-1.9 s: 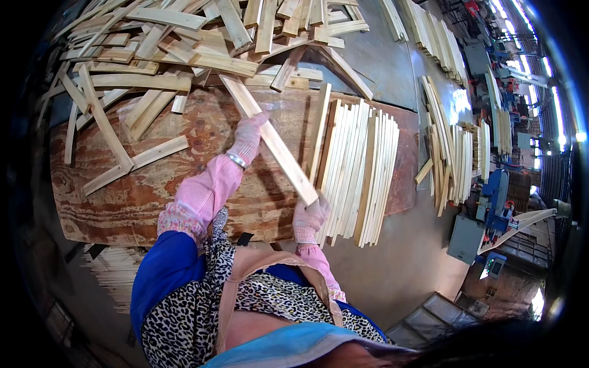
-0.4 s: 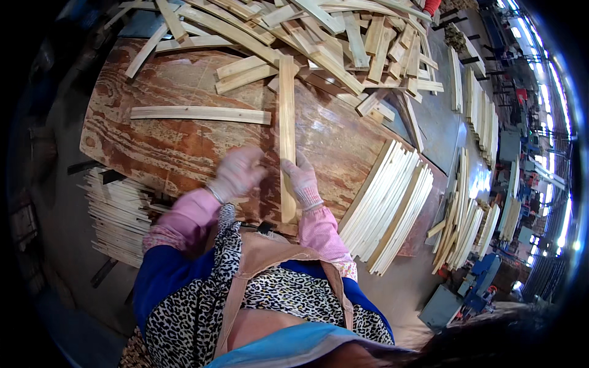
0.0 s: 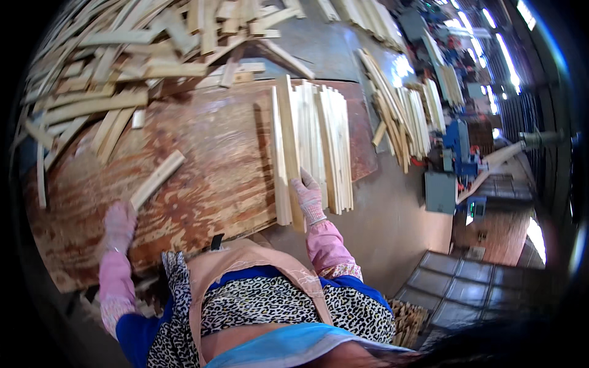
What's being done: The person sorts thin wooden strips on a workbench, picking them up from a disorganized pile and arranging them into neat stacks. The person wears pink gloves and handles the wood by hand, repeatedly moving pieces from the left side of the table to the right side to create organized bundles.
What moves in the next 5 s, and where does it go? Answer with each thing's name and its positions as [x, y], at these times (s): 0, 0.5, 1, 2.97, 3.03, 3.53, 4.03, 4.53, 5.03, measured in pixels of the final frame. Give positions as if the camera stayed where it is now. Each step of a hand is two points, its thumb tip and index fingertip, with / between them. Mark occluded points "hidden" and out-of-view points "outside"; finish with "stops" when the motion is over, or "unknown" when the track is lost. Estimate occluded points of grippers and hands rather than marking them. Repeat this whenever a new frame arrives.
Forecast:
pale knotted wooden strip: [143, 193] [243, 156] [273, 158] [268, 153] [268, 153] hidden hidden hidden hidden
yellowish wooden strip: [290, 152] [378, 118] [368, 121] stops
wooden strip with dark knots: hidden hidden hidden [230, 140] [236, 149] [269, 150] [268, 150] hidden hidden
pale curved wooden strip: hidden hidden hidden [198, 51] [198, 51] [204, 41] [139, 210] [96, 255] [96, 255]
light tan wooden strip: [39, 133] [39, 133] [39, 133] [39, 133] [39, 133] [39, 133] [39, 133] [36, 128] [104, 155]
left hand: [131, 214]/[124, 200] [241, 155]/[233, 160] [268, 151]/[260, 148] [216, 204]/[223, 197] [225, 214]/[232, 210] [176, 98]/[183, 102] [139, 278]/[136, 269] [56, 133]/[55, 147] [120, 211]/[117, 200]
right hand: [292, 177]/[297, 166] [373, 133]/[382, 129] [278, 169]/[286, 150] [252, 171]/[265, 158] [241, 166]/[245, 159] [269, 183]/[283, 169] [259, 181]/[272, 165] [194, 171]/[198, 153] [111, 178]/[87, 171]

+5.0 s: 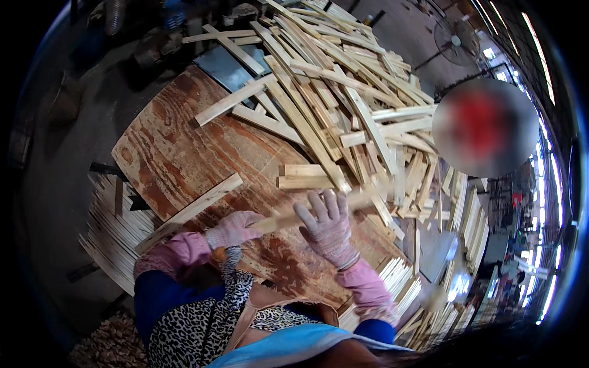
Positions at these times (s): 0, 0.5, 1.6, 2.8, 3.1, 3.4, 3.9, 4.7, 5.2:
light tan wooden strip: [318, 207] [359, 257] [359, 289] hidden hidden hidden hidden hidden hidden
smooth pale wooden strip: [235, 99] [241, 87] [264, 227] [433, 307] [413, 314] stops
pinkish wooden strip: hidden hidden [328, 209] [331, 231] [325, 228] [317, 252] [322, 251] [346, 286] hidden
yellowish bark-edged wooden strip: hidden hidden [300, 227] [300, 227] [300, 227] [295, 270] [339, 290] [358, 312] [357, 286]
left hand: [261, 229]/[264, 218] [223, 104]/[217, 89] [224, 273]/[212, 256] [284, 262]/[282, 239] [278, 263]/[277, 240] [290, 281]/[293, 270] [295, 265]/[296, 268] [328, 304]/[326, 289] [325, 303]/[325, 282]
right hand: [303, 222]/[300, 200] [348, 269]/[362, 262] [298, 225]/[295, 220] [424, 319]/[430, 322] [350, 280]/[350, 271] [313, 255]/[306, 252] [342, 290]/[335, 285] [353, 315]/[353, 310] [340, 291]/[340, 283]

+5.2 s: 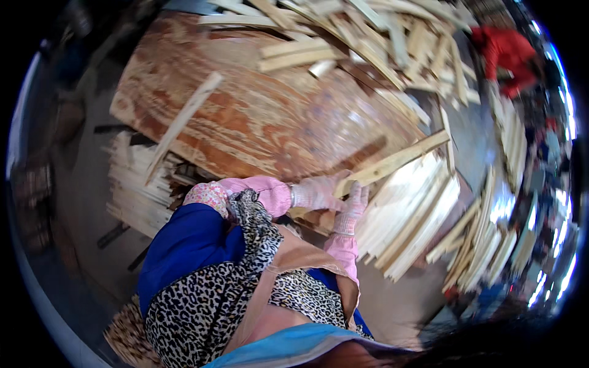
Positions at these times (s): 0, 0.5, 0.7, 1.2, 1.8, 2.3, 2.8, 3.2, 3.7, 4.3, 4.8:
yellowish bark-edged wooden strip: [373, 173] [228, 78] [208, 112] stops
warm-toned curved wooden strip: [294, 47] [294, 47] [306, 44] [304, 143] [308, 131] [245, 169] [367, 191] hidden hidden hidden hidden
yellowish wooden strip: [299, 59] [299, 59] [299, 59] [312, 126] [341, 202] [370, 220] [389, 204] [285, 108] [124, 204] hidden hidden
left hand: [340, 201]/[339, 176] [240, 101]/[233, 74] [291, 77]/[288, 48] [293, 169]/[300, 157] [289, 141]/[298, 137] [178, 189]/[187, 175] [338, 222]/[338, 210] [302, 151]/[303, 137] [129, 202]/[133, 206] [141, 198]/[137, 198] [243, 128]/[242, 109]
right hand: [356, 184]/[357, 176] [290, 151]/[294, 143] [296, 147]/[301, 138] [331, 136]/[321, 133] [327, 222]/[320, 215] [361, 228]/[364, 225] [383, 216]/[385, 212] [290, 164]/[300, 142] [227, 162]/[224, 144] [233, 164]/[226, 149] [281, 154]/[290, 136]

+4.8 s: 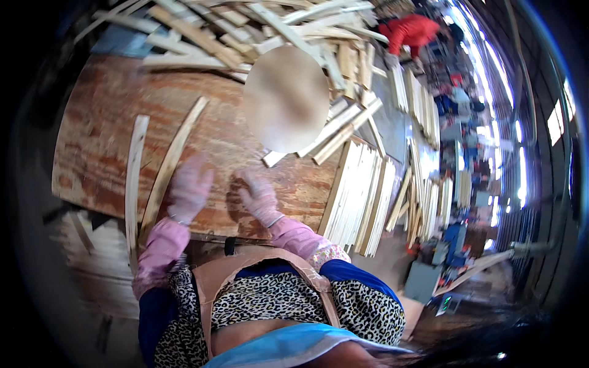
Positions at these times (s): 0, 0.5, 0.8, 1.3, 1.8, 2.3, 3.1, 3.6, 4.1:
cream wooden strip: [348, 132] [347, 137] [340, 170] [340, 189] [340, 189] hidden hidden hidden hidden
whitish curved wooden strip: [299, 140] [314, 124] [327, 117] [305, 165] [282, 163] [198, 117] [95, 112] stops
whitish wooden strip: [329, 131] [329, 131] [344, 128] [327, 161] [330, 180] [329, 177] [328, 171] hidden hidden
golden-brown wooden strip: [195, 35] [195, 35] [195, 35] [195, 35] [195, 35] [195, 35] [182, 39] [223, 113] [334, 172]
pale wooden strip: hidden hidden hidden hidden hidden hidden [169, 53] [169, 53] [211, 87]
left hand: [206, 178]/[201, 159] [275, 154]/[275, 137] [293, 161]/[294, 133] [277, 216]/[267, 185] [226, 198]/[230, 176] [151, 183]/[143, 160] [221, 59]/[226, 71] [232, 154]/[227, 156] [180, 106]/[179, 92]
right hand: [241, 192]/[246, 174] [313, 157]/[319, 157] [303, 217]/[314, 211] [295, 182]/[302, 177] [307, 217]/[323, 211] [309, 214]/[324, 211] [281, 182]/[293, 169] [233, 143]/[236, 137] [312, 209]/[326, 206]

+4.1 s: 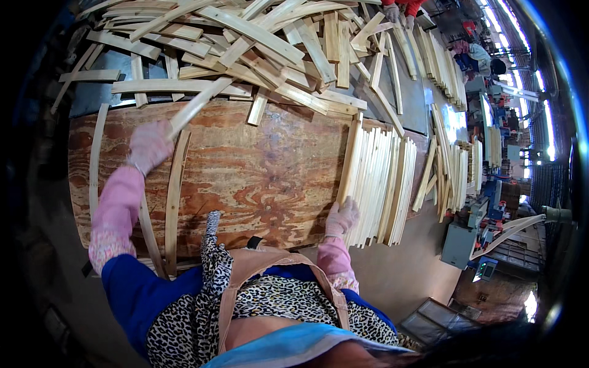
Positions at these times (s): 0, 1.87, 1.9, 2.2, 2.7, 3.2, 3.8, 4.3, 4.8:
pale wooden strip: [196, 105] [334, 168] [336, 169] hidden hidden hidden hidden hidden hidden
long cream wooden strip: [175, 86] [179, 119] [186, 118] [241, 167] [333, 171] hidden hidden hidden hidden
tan curved wooden strip: hidden [205, 83] [205, 83] [205, 83] [207, 86] [289, 163] [332, 168] hidden hidden
whitish wide wooden strip: [253, 32] [253, 32] [253, 32] [253, 32] [253, 32] [253, 32] [253, 32] [281, 106] [327, 158]
left hand: [168, 141]/[162, 127] [168, 137]/[161, 124] [170, 138]/[163, 126] [235, 160]/[231, 161] [179, 107]/[175, 95] [202, 257]/[199, 227] [193, 114]/[181, 98] [298, 167]/[295, 168] [242, 50]/[232, 30]
right hand: [335, 202]/[349, 196] [321, 202]/[339, 191] [317, 198]/[335, 187] [243, 165]/[239, 165] [324, 191]/[339, 181] [279, 169]/[279, 170] [320, 207]/[337, 195] [296, 139]/[297, 135] [315, 196]/[333, 184]

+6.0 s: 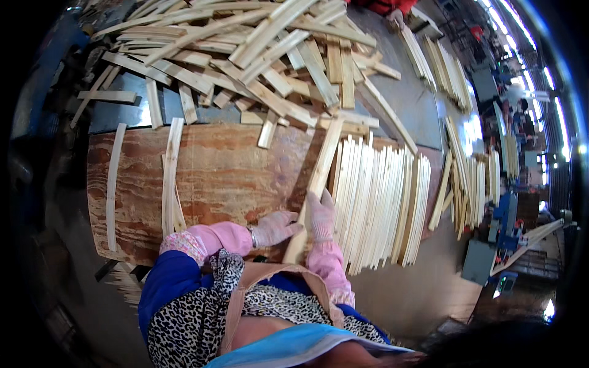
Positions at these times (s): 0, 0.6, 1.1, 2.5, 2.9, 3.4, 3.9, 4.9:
cream curved wooden strip: [316, 186] [331, 188] hidden hidden hidden hidden hidden hidden
light wooden strip: [271, 29] [273, 25] [323, 169] [327, 172] hidden hidden hidden hidden
pale bowed wooden strip: hidden [299, 11] [284, 25] [185, 208] stops
pale wooden strip: [278, 51] [278, 51] [278, 51] [293, 123] [319, 164] [323, 176] hidden hidden
tan knotted wooden strip: hidden hidden hidden [293, 64] [257, 59] [266, 121] [282, 140] [408, 192]
pinkish tan wooden strip: hidden hidden hidden hidden hidden hidden [245, 86] [286, 177]
left hand: [299, 221]/[298, 207] [254, 70]/[252, 73] [264, 78]/[256, 59] [268, 184]/[266, 177] [282, 112]/[261, 86] [266, 186]/[245, 159] [229, 98]/[231, 72] [274, 214]/[266, 206]
right hand: [313, 197]/[319, 190] [310, 202]/[322, 192] [311, 215]/[319, 209] [288, 138]/[285, 136] [305, 212]/[319, 201] [276, 160]/[285, 142] [308, 184]/[316, 169] [402, 216]/[408, 216]

